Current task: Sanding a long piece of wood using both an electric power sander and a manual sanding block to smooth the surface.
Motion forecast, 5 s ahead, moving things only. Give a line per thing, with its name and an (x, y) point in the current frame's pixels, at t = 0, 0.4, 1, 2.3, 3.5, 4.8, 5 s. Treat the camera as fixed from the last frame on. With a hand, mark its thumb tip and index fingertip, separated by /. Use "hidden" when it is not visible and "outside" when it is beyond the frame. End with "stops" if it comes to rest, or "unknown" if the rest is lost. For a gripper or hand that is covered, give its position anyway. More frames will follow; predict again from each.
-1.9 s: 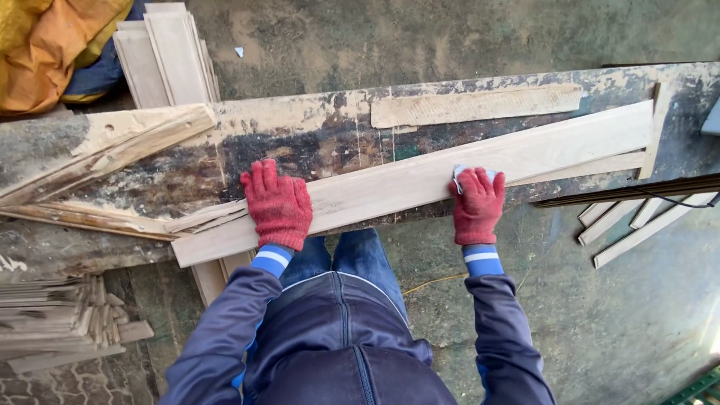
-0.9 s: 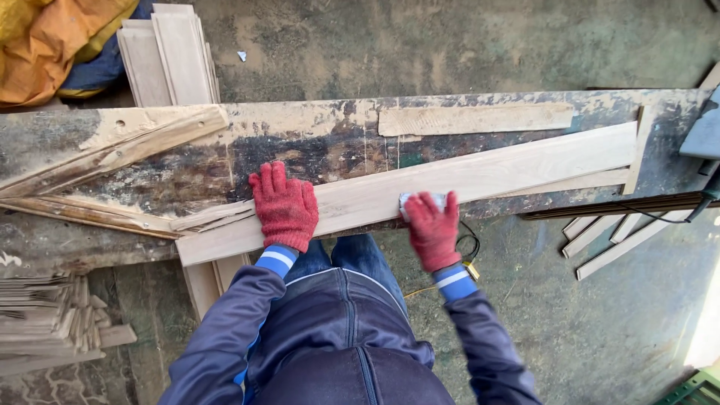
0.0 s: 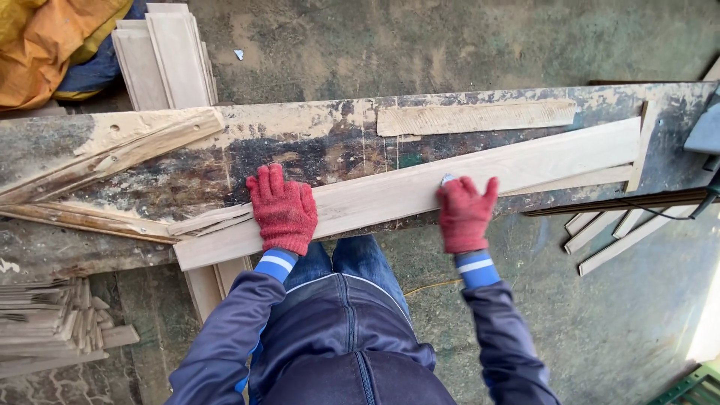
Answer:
small blue-grey sanding block: (456, 186) (458, 187) (452, 180) (545, 175) (534, 162) (502, 176) (445, 178)
left hand: (306, 185)/(292, 189) (300, 186)/(289, 184) (304, 190)/(296, 181) (343, 182)/(340, 183) (382, 158)/(372, 167) (381, 157)/(365, 154) (378, 159)/(363, 155)
right hand: (437, 188)/(444, 191) (443, 195)/(447, 188) (423, 187)/(435, 171) (522, 189)/(533, 171) (514, 191)/(517, 160) (479, 225)/(474, 187) (437, 229)/(427, 192)

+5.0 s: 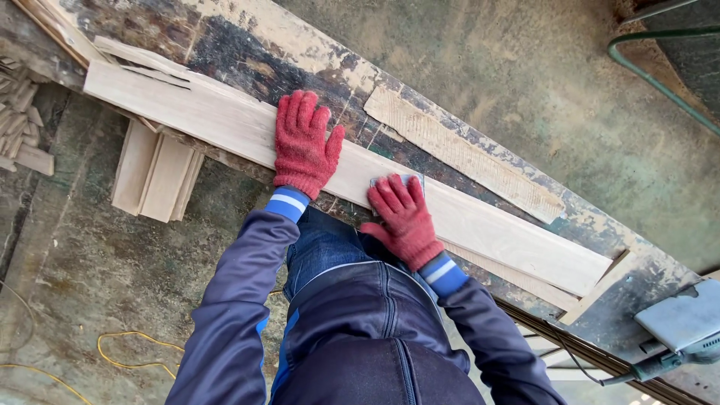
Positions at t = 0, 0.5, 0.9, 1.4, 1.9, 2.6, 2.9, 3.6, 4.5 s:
long pale wooden plank with a split end: (362, 175) (352, 177) (359, 179) (326, 169) (309, 156) (309, 156) (315, 159) (312, 156) (337, 167)
small blue-grey sanding block: (397, 189) (395, 197) (441, 237) (410, 211) (404, 217) (352, 182) (385, 197) (387, 200) (306, 156)
left hand: (342, 126)/(327, 109) (342, 123)/(323, 103) (335, 122)/(317, 120) (287, 103)/(263, 68) (285, 107)/(259, 69) (285, 105)/(257, 67) (285, 104)/(259, 69) (284, 103)/(258, 66) (288, 108)/(263, 70)
right hand: (359, 234)/(371, 192) (363, 228)/(373, 195) (436, 246)/(437, 233) (395, 197)/(418, 198) (393, 214)/(413, 212) (324, 182)/(353, 176) (358, 192)/(384, 187) (365, 189)/(392, 192) (299, 148)/(325, 146)

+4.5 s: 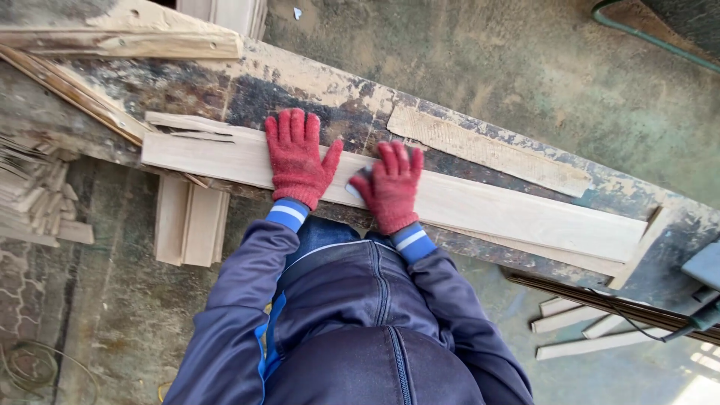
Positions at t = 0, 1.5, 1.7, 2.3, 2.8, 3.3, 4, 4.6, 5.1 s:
long pale wooden plank with a split end: (394, 188) (473, 217) (472, 218) (474, 213) (475, 214) (457, 205) (458, 205) (454, 204) (462, 209)
small blue-grey sanding block: (363, 183) (598, 228) (638, 240) (637, 241) (678, 234) (598, 238) (576, 246) (548, 215) (623, 231)
left hand: (341, 144)/(314, 116) (511, 202)/(510, 192) stops
right hand: (355, 177)/(379, 171) (569, 211)/(594, 220) (622, 222)/(629, 234) (622, 225)/(629, 239) (659, 215)/(682, 225) (557, 229)/(562, 219) (551, 263)/(570, 232) (536, 216)/(546, 206) (605, 228)/(616, 231)

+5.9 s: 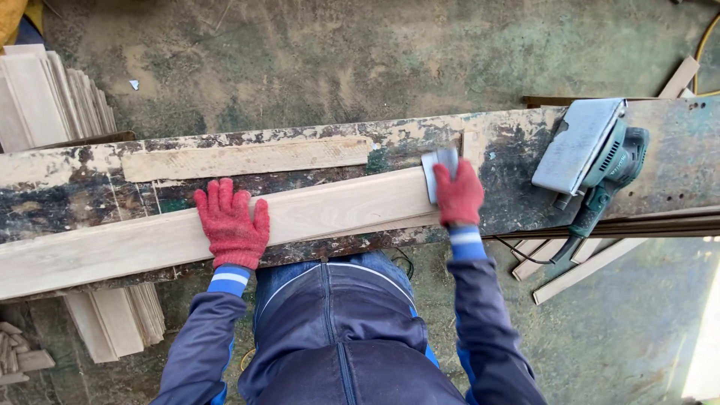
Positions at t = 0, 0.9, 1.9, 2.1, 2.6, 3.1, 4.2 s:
long pale wooden plank with a split end: (197, 234) (201, 233) (193, 236) (192, 236) (204, 232) (186, 253) (178, 317)
small blue-grey sanding block: (440, 172) (469, 185) (407, 197) (496, 178) (512, 207) hidden hidden
left hand: (265, 203)/(247, 196) (265, 204)/(249, 196) (264, 202)/(247, 197) (262, 204)/(244, 199) (252, 202)/(222, 199) (189, 320)/(160, 336) outside
right hand: (436, 166)/(453, 175) (461, 179)/(476, 187) (405, 189)/(428, 200) (485, 175)/(506, 184) (447, 198)/(468, 181) (224, 279)/(185, 227) (171, 323)/(198, 294)

